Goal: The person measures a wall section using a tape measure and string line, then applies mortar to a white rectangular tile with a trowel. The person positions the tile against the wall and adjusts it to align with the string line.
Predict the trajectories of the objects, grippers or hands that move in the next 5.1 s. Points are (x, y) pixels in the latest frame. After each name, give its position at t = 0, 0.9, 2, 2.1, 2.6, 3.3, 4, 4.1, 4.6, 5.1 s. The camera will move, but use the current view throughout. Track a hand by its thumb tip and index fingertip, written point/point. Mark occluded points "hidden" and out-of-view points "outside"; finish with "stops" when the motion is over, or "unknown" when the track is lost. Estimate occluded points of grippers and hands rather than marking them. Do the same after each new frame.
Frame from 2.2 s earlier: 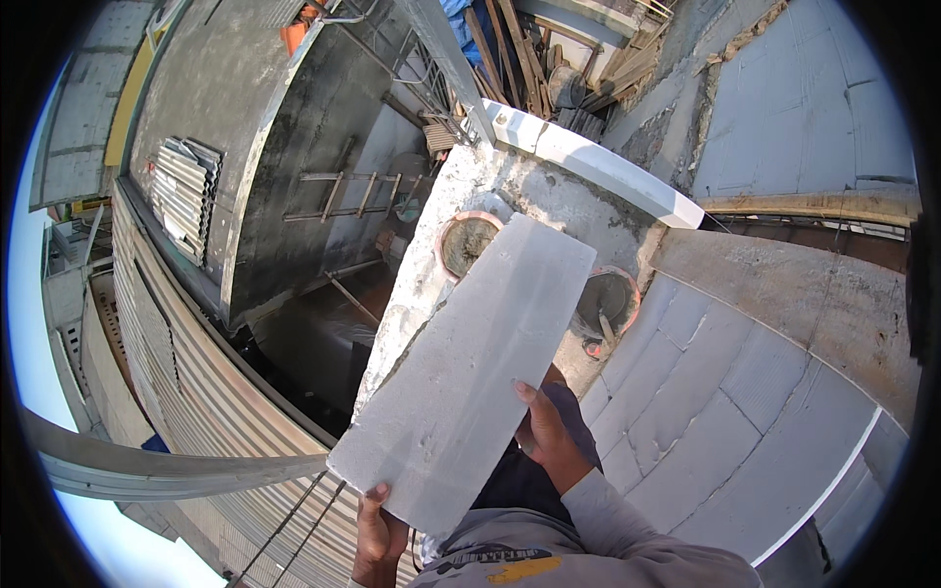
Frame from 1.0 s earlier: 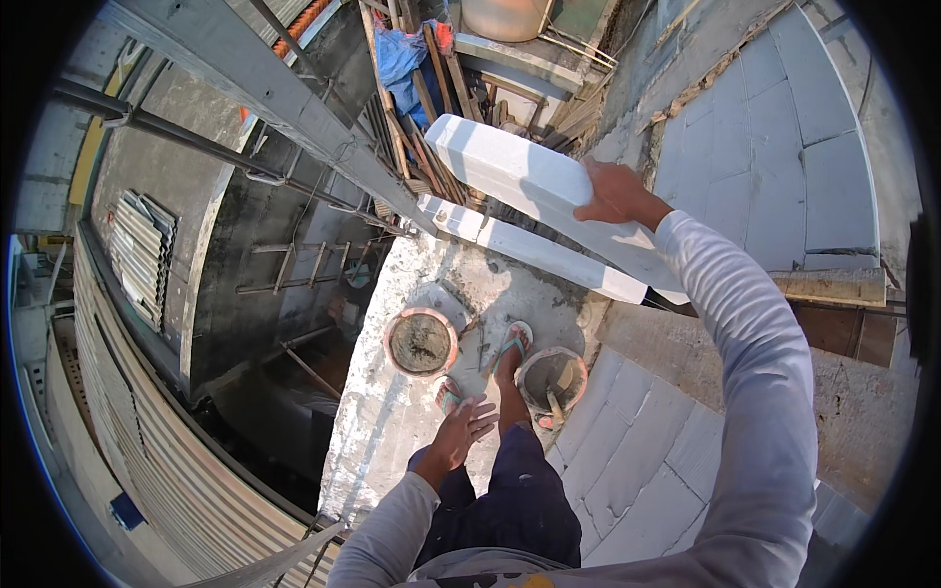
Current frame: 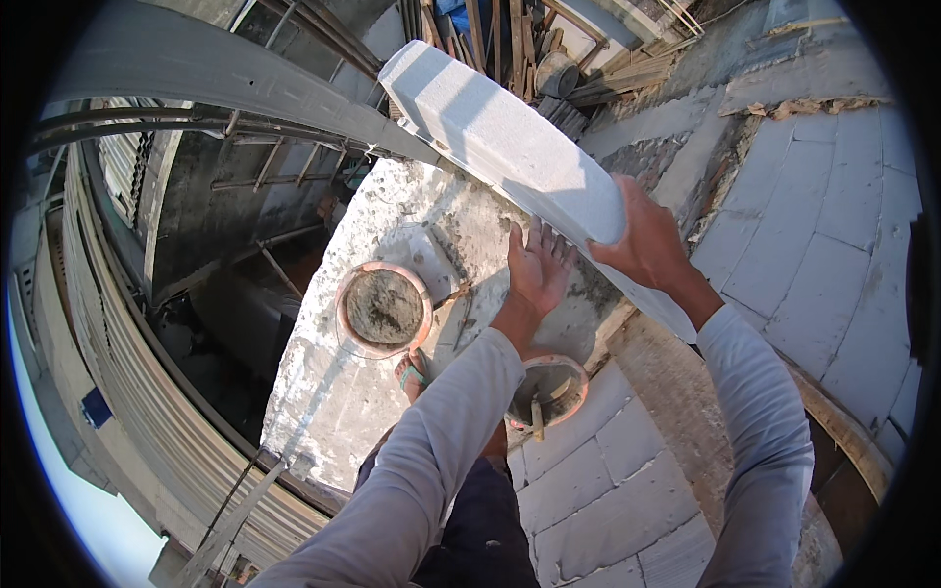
white rectangular block: (507, 144) (494, 153) (571, 177) (572, 175) (568, 171) (566, 167) (559, 168) (556, 167) (544, 166) (528, 173)
left hand: (512, 220)/(542, 210) (502, 217)/(534, 212) (561, 212)/(553, 207) (565, 212)/(554, 208) (569, 211)/(558, 204) (579, 210)/(563, 202) (566, 212)/(559, 199) (564, 215)/(563, 201) (551, 216)/(544, 202) (530, 236)/(514, 194)
right hand: (596, 243)/(613, 178) (578, 245)/(595, 182) (608, 245)/(614, 185) (605, 247)/(616, 186) (601, 252)/(616, 183) (573, 218)/(607, 147) (561, 215)/(597, 133) (557, 218)/(601, 135) (559, 212)/(589, 130) (584, 252)/(608, 220)

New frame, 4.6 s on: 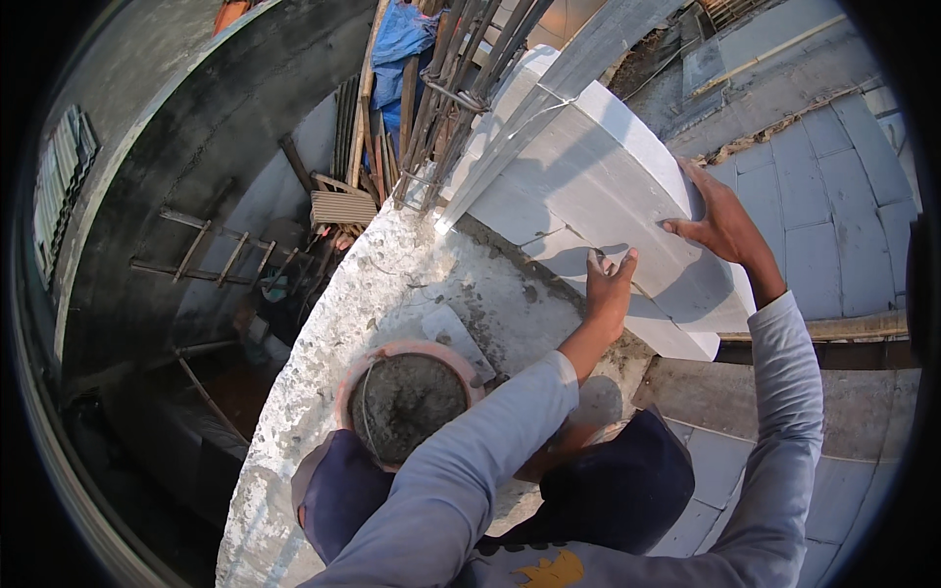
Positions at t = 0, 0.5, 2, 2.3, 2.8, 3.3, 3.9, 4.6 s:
white rectangular block: (625, 198) (627, 198) (638, 226) (629, 220) (621, 221) (635, 237) (583, 251) (570, 256)
left hand: (635, 250)/(595, 250) (614, 276)/(573, 241) (614, 177)/(674, 158) (609, 181)/(667, 158) (611, 183)/(667, 156) (611, 191)/(668, 165) (607, 212)/(656, 168) (633, 204)/(665, 172)
right hand: (669, 232)/(680, 154) (715, 255)/(729, 220) (655, 333)/(681, 301) (658, 331)/(672, 309) (655, 332)/(664, 313) (657, 333)/(664, 313) (640, 358)/(642, 342) (639, 365)/(643, 348)

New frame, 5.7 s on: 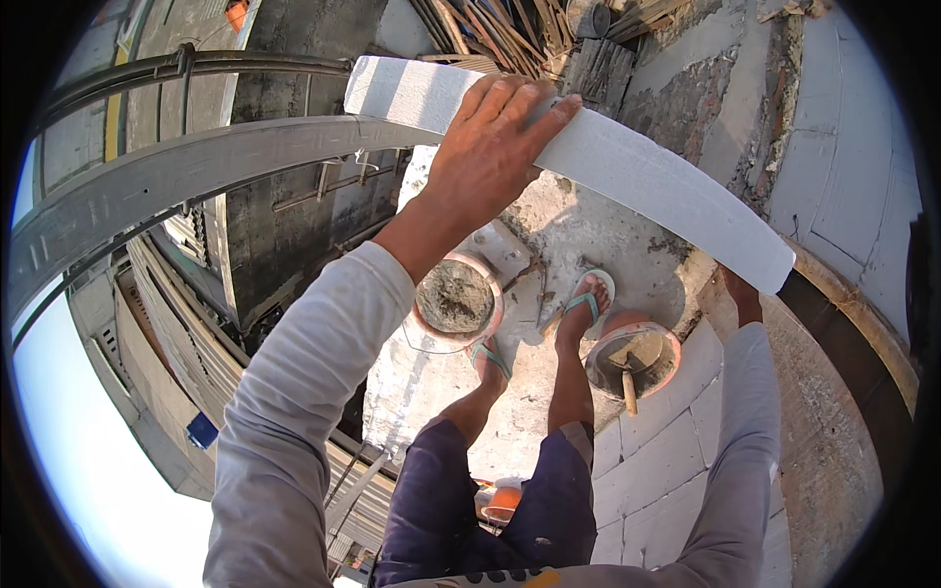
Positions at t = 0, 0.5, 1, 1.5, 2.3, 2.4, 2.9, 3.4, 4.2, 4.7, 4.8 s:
white rectangular block: (588, 151) (655, 195) (638, 211) (627, 197) (615, 199) (594, 169) (572, 151) (529, 123) (521, 118) stops
claw hammer with wooden handle: hidden (547, 319) (547, 319) (547, 319) (559, 304) (551, 322) (697, 63) (504, 58) (496, 72) (495, 81) (499, 79)
left hand: (529, 160)/(573, 105) (511, 152)/(559, 91) (515, 151)/(571, 93) (502, 138)/(554, 80) (523, 139)/(575, 83) (515, 140)/(561, 76) (518, 175)/(565, 107) (535, 184)/(564, 130) (537, 174)/(568, 128) stops
right hand: (707, 257)/(715, 234) (699, 249)/(732, 233) (610, 282)/(624, 265) (568, 338)/(570, 332) (549, 297)/(560, 296) (539, 318)/(551, 315) (689, 86)/(696, 65) (507, 65)/(507, 54) (497, 79)/(497, 67) stops

